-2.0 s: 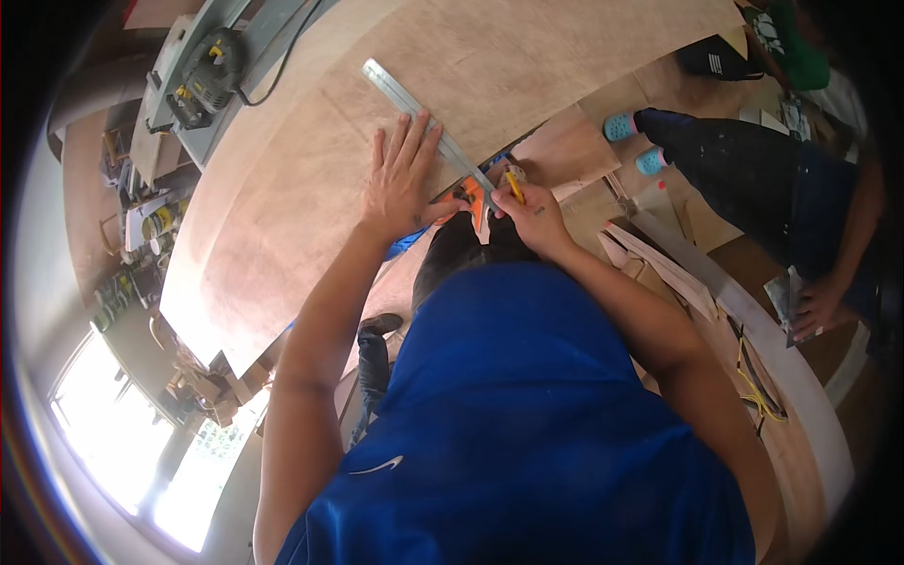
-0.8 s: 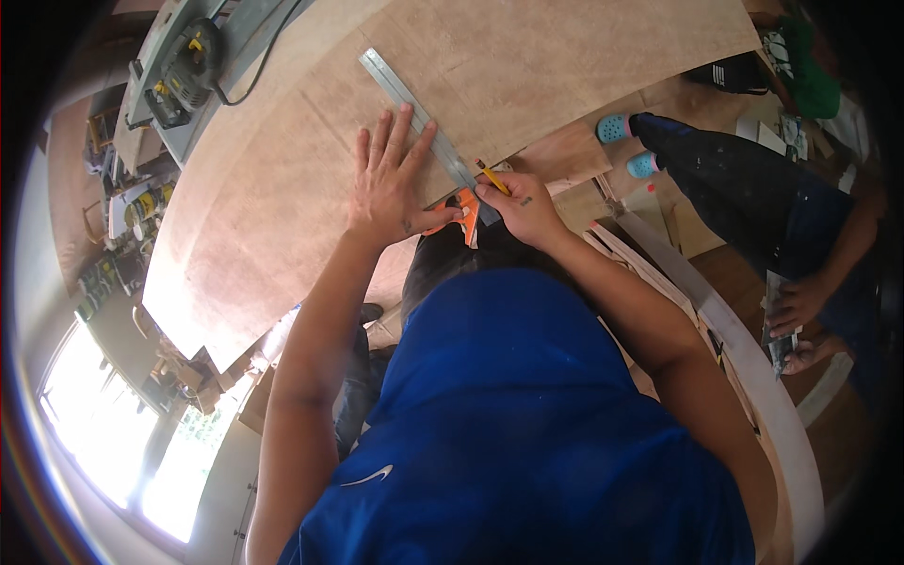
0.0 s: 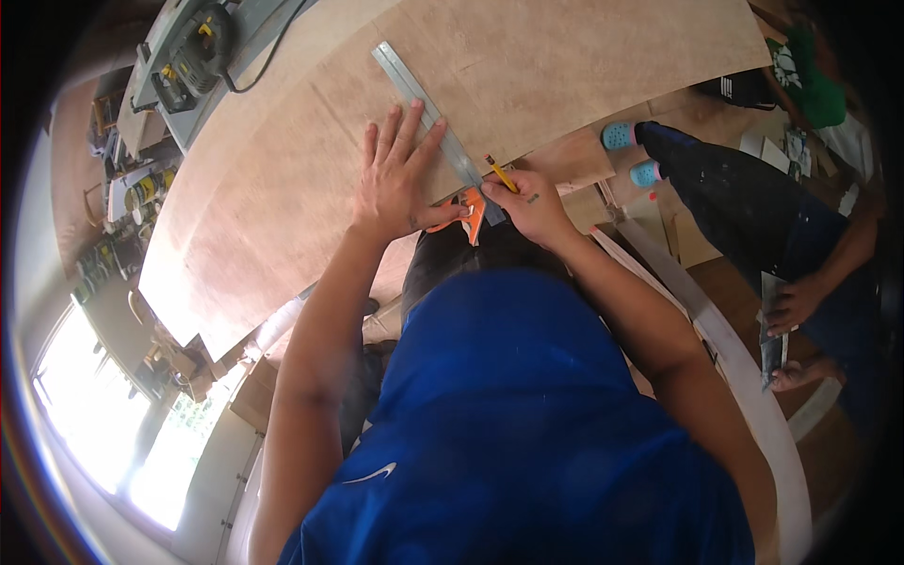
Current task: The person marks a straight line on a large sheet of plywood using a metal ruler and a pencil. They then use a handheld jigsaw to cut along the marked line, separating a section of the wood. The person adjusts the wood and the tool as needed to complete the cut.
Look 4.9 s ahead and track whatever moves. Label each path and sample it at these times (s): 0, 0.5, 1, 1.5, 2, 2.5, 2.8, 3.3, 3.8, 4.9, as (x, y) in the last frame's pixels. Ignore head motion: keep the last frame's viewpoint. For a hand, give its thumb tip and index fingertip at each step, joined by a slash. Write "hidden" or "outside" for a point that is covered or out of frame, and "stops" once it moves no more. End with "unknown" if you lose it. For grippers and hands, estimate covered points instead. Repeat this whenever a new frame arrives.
metal combination square with orange head: (452, 145) (451, 146) (452, 146) (450, 147) (451, 145) (451, 144) (457, 149) (454, 145) (458, 127) (419, 133)
yellow pencil: (503, 175) (503, 170) (540, 195) (517, 201) (510, 203) (500, 180) (563, 236) (542, 203) hidden hidden
left hand: (467, 211)/(442, 121) (467, 213)/(443, 121) (463, 210)/(442, 121) (463, 212)/(442, 122) (457, 209)/(442, 122) (457, 211)/(442, 121) (458, 211)/(444, 122) (461, 206)/(442, 119) (488, 229)/(464, 143) (333, 251)/(363, 224)
right hand: (485, 185)/(483, 187) (486, 185)/(485, 188) (508, 180)/(507, 165) (493, 189)/(488, 173) (490, 187)/(485, 173) (477, 165)/(471, 152) (538, 237)/(542, 235) (518, 193)/(519, 213) (493, 180)/(489, 196) (549, 111)/(539, 119)

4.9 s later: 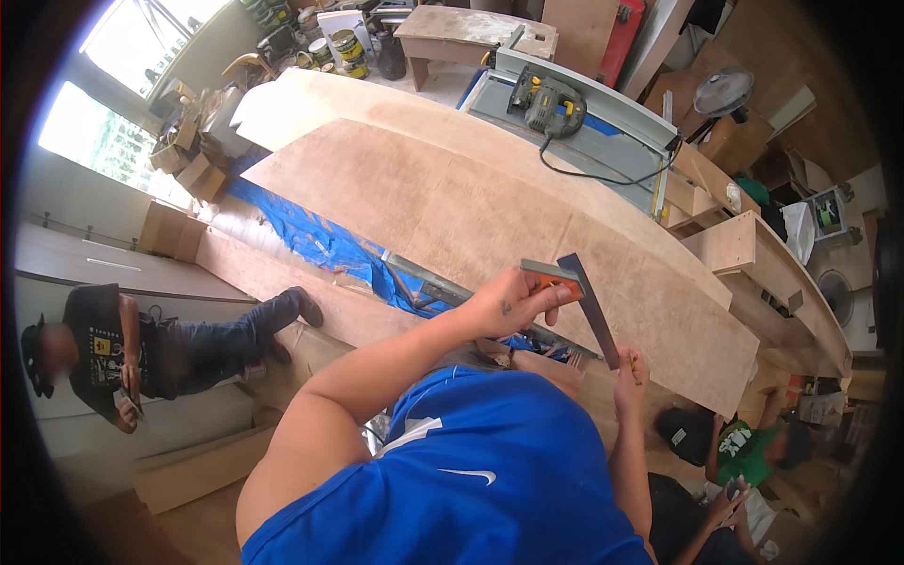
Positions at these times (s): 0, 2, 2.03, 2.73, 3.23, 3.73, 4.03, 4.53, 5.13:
metal combination square with orange head: (586, 297) (466, 140) (474, 144) (522, 158) stops
yellow pencil: hidden (601, 340) (600, 340) (609, 388) (645, 391) (703, 382) (734, 420) (765, 535) (680, 394)
left hand: (567, 291)/(570, 299) (435, 122)/(432, 124) (439, 124)/(434, 126) (498, 124)/(491, 112) (569, 243)/(593, 222) (532, 243)/(554, 211) (541, 263)/(553, 225) unknown
right hand: (628, 348)/(614, 348) (598, 348)/(599, 340) (596, 348)/(598, 340) (599, 391)/(607, 384) (643, 392)/(643, 380) (695, 389)/(700, 375) (720, 424)/(734, 413) (757, 525)/(767, 523) (674, 403)/(677, 395)

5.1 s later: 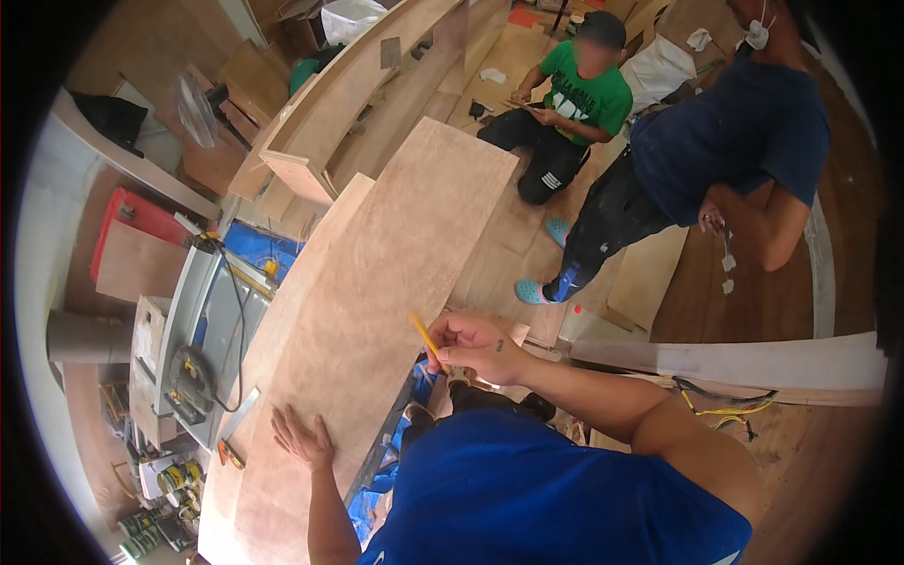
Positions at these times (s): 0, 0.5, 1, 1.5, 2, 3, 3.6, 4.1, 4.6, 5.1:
yellow pencil: (429, 343) (498, 395) (488, 395) (505, 369) hidden hidden hidden (467, 307) (398, 324) (478, 330)
right hand: (438, 355)/(430, 347) (505, 409)/(500, 405) (499, 407)/(497, 404) (508, 382)/(513, 374) (492, 331)/(497, 331) (488, 331)/(491, 334) (536, 344)/(536, 352) (478, 315)/(473, 313) (403, 337)/(399, 318) (473, 342)/(476, 320)

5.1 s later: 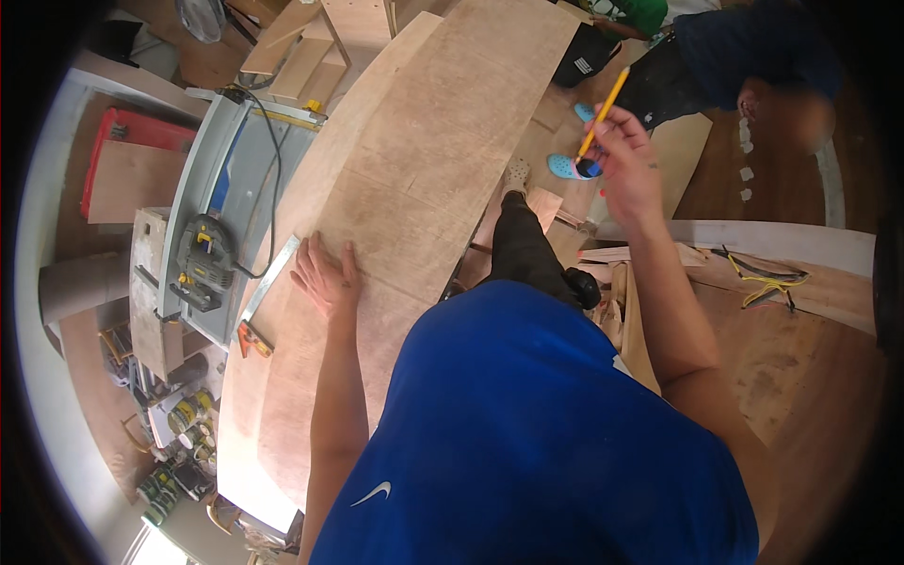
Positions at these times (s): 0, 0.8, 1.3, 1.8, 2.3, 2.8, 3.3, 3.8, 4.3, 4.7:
yellow pencil: (602, 116) (533, 190) (507, 208) (507, 209) (510, 213) (505, 203) (506, 196) (561, 153) (505, 218) (511, 197)
right hand: (600, 125)/(596, 109) (531, 203)/(528, 195) (516, 226)/(512, 214) (522, 225)/(516, 212) (524, 227)/(519, 216) (517, 218)/(511, 207) (518, 214)/(512, 199) (563, 176)/(562, 164) (518, 231)/(513, 219) (528, 210)/(523, 202)

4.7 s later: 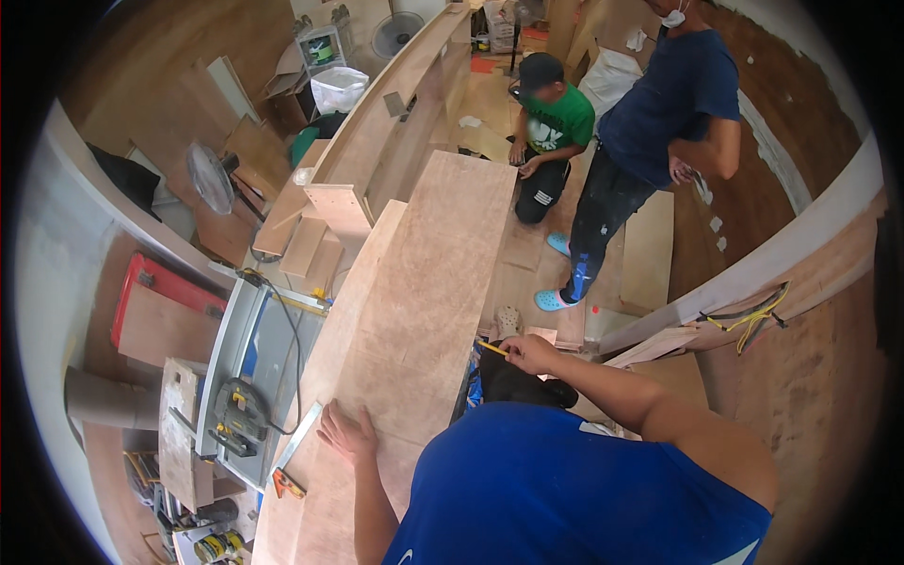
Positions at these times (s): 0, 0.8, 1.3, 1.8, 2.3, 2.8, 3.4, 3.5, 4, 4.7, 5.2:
right hand: (509, 355)/(504, 349) (518, 389)/(524, 382) (588, 416)/(590, 417) (623, 332)/(624, 332) (790, 241)/(809, 244) (802, 232)/(829, 249) stops

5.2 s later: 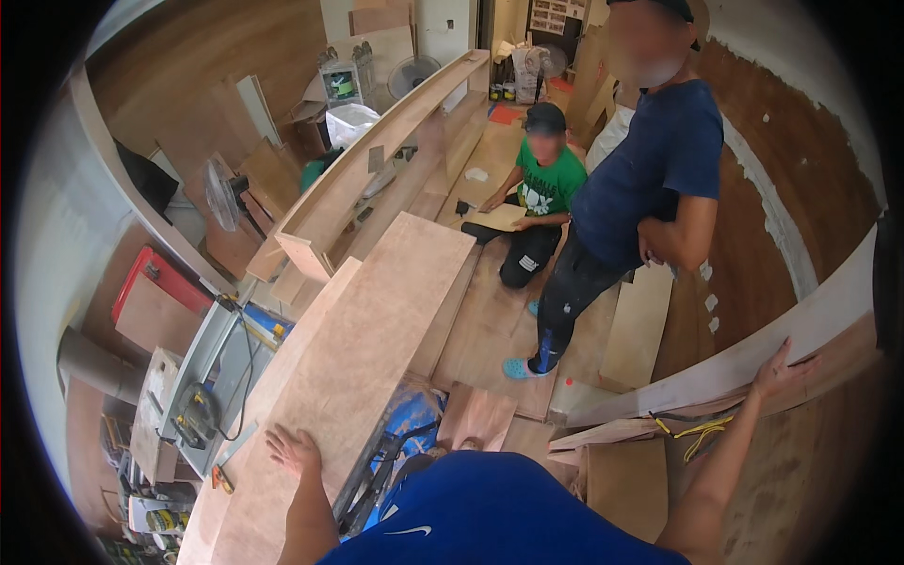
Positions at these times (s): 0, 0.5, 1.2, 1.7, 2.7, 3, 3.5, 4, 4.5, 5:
yellow pencil: hidden hidden hidden hidden (413, 390) (417, 395) (426, 406) (444, 428) (408, 428) (411, 363)
left hand: (301, 431)/(275, 425) (369, 419)/(355, 395) (440, 476)/(429, 477) (455, 423)/(448, 423) (410, 402)/(407, 389) (420, 417)/(414, 417) (472, 472)/(476, 465) (436, 436)/(435, 431) (396, 442)/(400, 440) (323, 418)/(319, 405)
right hand: (792, 337)/(820, 355) (788, 345)/(816, 363) (772, 352)/(807, 373) (691, 411)/(738, 421) (552, 509)/(583, 515) (564, 499)/(595, 503) (739, 392)/(768, 400) (761, 348)/(789, 361) (474, 430)/(468, 419) (400, 375)/(398, 381)

